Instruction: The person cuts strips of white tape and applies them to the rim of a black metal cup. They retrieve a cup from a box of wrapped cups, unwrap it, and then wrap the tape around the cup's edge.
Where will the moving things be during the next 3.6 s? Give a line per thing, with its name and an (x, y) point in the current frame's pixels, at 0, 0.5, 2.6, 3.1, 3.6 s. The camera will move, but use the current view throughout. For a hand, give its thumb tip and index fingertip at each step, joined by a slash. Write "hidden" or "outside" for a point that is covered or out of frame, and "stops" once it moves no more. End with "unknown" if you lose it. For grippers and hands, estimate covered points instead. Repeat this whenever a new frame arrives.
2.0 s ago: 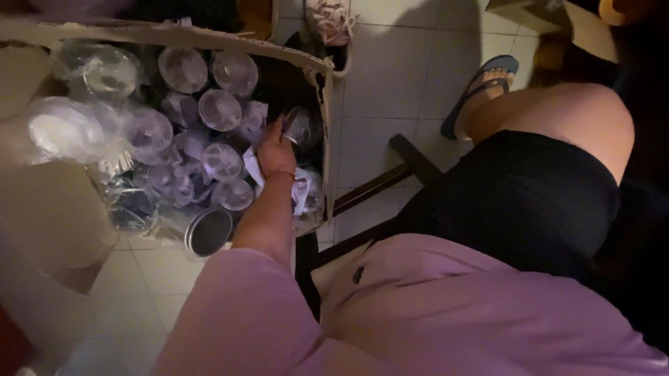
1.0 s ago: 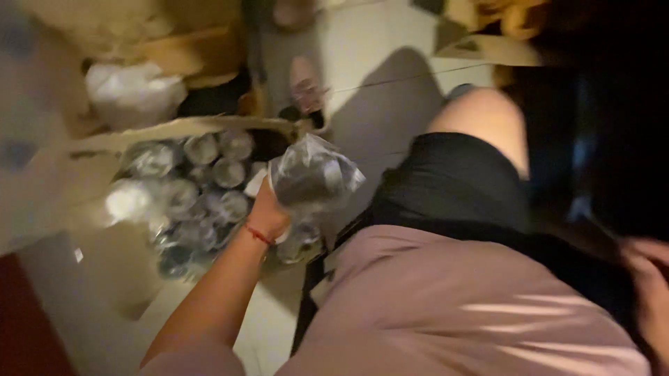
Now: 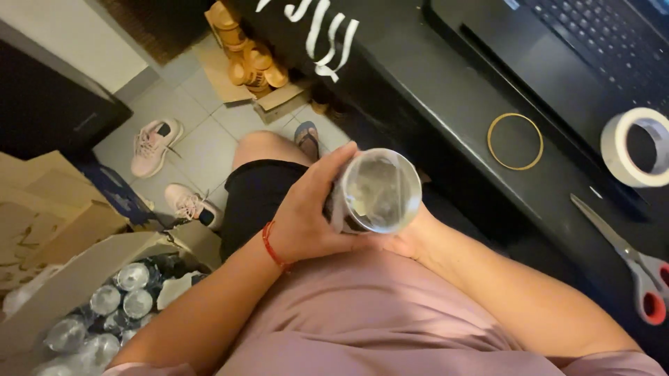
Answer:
black metal cup: (376, 192) (375, 264) outside (122, 369) (113, 348)
clear plastic bag: (372, 192) (367, 223) (295, 188) (326, 191) (320, 155)
left hand: (375, 242)/(352, 150) (353, 302)/(327, 205) (146, 371)/outside unknown
right hand: (378, 201)/(347, 179) (365, 192)/(359, 197) (321, 147)/(326, 150) (361, 154)/(358, 155) (360, 165)/(343, 162)

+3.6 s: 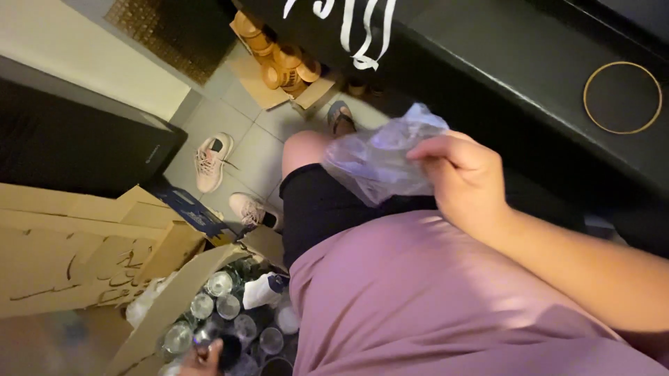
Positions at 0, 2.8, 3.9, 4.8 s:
black metal cup: (219, 350) (516, 243) outside outside
left hand: (218, 343)/(209, 361) (535, 219)/(542, 200) (597, 141)/(596, 71) (610, 138)/(597, 69)
right hand: (431, 159)/(412, 160) (558, 164)/(512, 161) outside (666, 113)/outside

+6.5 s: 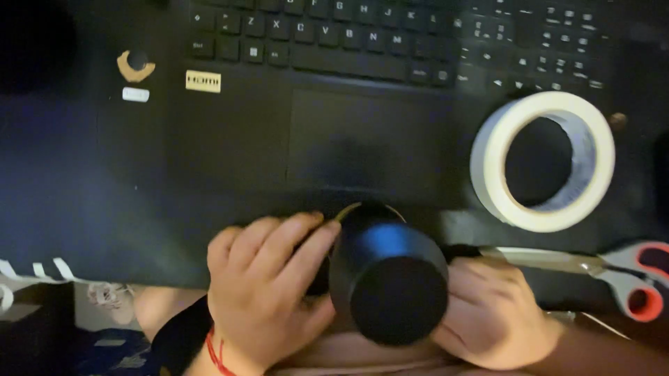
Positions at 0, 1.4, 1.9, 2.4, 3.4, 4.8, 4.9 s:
black metal cup: (387, 277) (384, 239) (372, 314) outside (183, 321) stops
white tape strip: (65, 270) (65, 270) (65, 270) (65, 270) (65, 270) outside outside
left hand: (328, 270)/(336, 225) (334, 256)/(335, 228) (354, 307)/(324, 227) (364, 348)/(312, 263) (213, 350)/(113, 302) outside outside/(144, 370)
right hand: (428, 320)/(460, 314) (426, 314)/(431, 325) (374, 350)/(371, 243) outside (370, 354)/(348, 333) outside outside

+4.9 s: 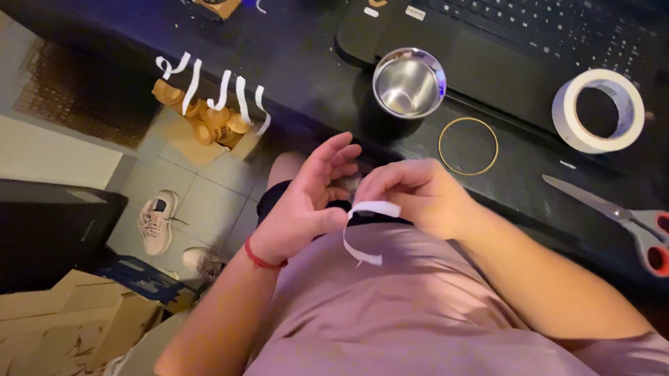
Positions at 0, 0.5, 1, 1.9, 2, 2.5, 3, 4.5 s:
black metal cup: (403, 92) (403, 92) (403, 92) (404, 241) (402, 253) (404, 290) (407, 300) (408, 311)
white tape strip: (350, 221) (378, 227) (395, 232) (472, 276) (459, 278) (435, 268) (431, 269) (424, 281)
left hand: (348, 224)/(345, 138) (375, 241)/(381, 163) (391, 226)/(409, 171) (412, 227)/(408, 178) (409, 241)/(398, 177) (426, 286)/(405, 202) (445, 299)/(416, 216) (416, 304)/(422, 238)
right hand: (369, 204)/(361, 200) (389, 198)/(384, 186) (439, 210)/(431, 188) (463, 235)/(465, 259) (452, 242)/(453, 265) (446, 268)/(453, 293) (439, 273)/(462, 301) (444, 284)/(461, 302)

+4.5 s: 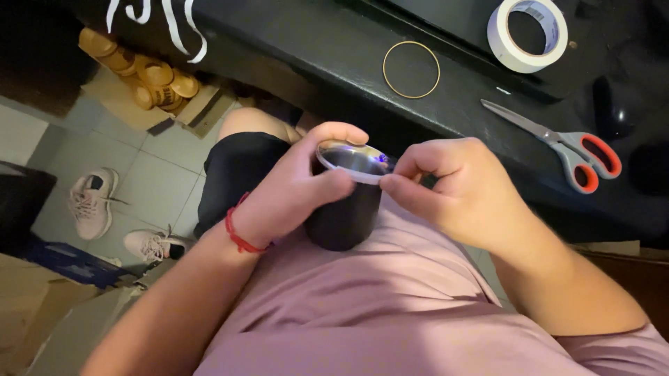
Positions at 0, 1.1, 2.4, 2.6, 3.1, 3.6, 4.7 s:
black metal cup: (347, 198) (357, 218) (352, 212) (354, 216) (356, 224) (346, 221) (357, 232)
white tape strip: (366, 179) (367, 195) (374, 190) (369, 195) (363, 198) (361, 196) (352, 218)
left hand: (351, 178)/(364, 137) (339, 177)/(380, 128) (330, 163)/(361, 112) (332, 167)/(366, 116) (330, 167)/(365, 116) (328, 176)/(357, 115) (327, 198)/(379, 120)
right hand: (386, 180)/(403, 197) (386, 188)/(411, 206) (402, 185)/(409, 209) (398, 187)/(406, 209) (392, 195)/(405, 202) (393, 187)/(397, 202) (382, 209)/(410, 218)

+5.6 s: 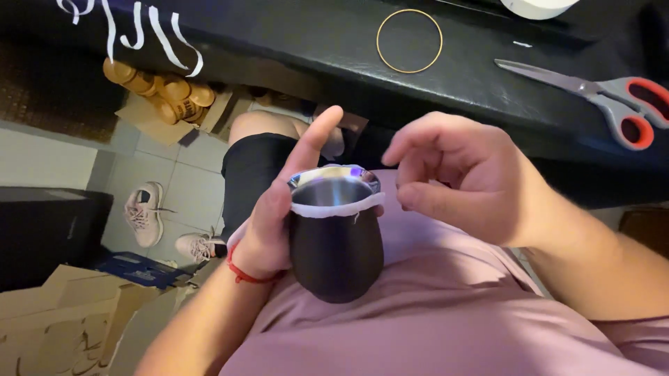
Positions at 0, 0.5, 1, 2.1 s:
black metal cup: (336, 236) (347, 256) (347, 248) (354, 264)
white tape strip: (339, 210) (349, 258) (339, 209) hidden
left hand: (285, 186)/(337, 110) (290, 225)/(345, 116) (299, 188)/(354, 118) (367, 233)/(366, 218)
right hand: (397, 192)/(387, 169) (384, 176)/(393, 190) (386, 213)/(376, 198) (368, 233)/(352, 234)

